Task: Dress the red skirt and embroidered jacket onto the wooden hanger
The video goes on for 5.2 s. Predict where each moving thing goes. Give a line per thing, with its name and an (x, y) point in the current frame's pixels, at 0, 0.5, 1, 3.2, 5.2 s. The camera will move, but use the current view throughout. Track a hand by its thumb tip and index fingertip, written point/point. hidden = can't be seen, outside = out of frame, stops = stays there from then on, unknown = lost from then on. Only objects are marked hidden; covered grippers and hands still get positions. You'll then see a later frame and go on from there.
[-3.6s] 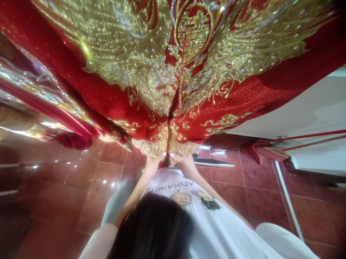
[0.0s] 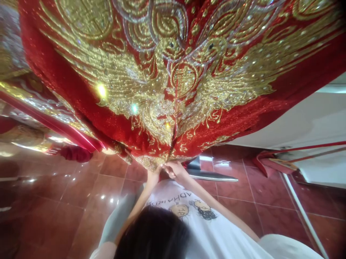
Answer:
red jacket with gold embroidery: (175, 115) (173, 111) (174, 111) (176, 108) (174, 107)
right hand: (164, 164)/(164, 168) (160, 158)/(164, 167) (164, 164)/(166, 171) (161, 166)/(168, 172) outside

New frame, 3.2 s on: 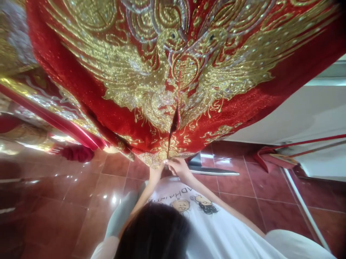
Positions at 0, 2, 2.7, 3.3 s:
red jacket with gold embroidery: (176, 104) (176, 100) (182, 96) (192, 95)
left hand: (165, 160)/(161, 160) (26, 20)/(58, 33) outside (87, 32)/outside
right hand: (163, 161)/(170, 167) outside (172, 93)/(179, 113) (229, 129)/(237, 132)

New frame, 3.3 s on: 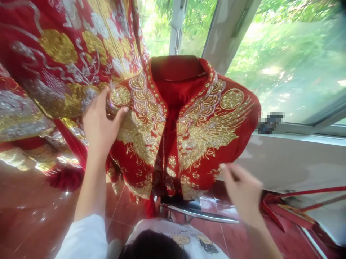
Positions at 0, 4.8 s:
left hand: (128, 107)/(115, 88) (159, 154)/(157, 145)

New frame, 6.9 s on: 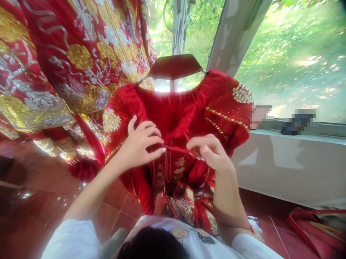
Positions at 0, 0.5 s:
left hand: (163, 147)/(161, 146) (167, 141)/(164, 141)
right hand: (194, 150)/(188, 158) (187, 166)/(182, 166)

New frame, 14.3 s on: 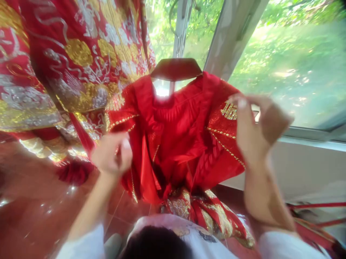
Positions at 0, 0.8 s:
right hand: (232, 110)/(224, 111) (168, 142)/(170, 143)

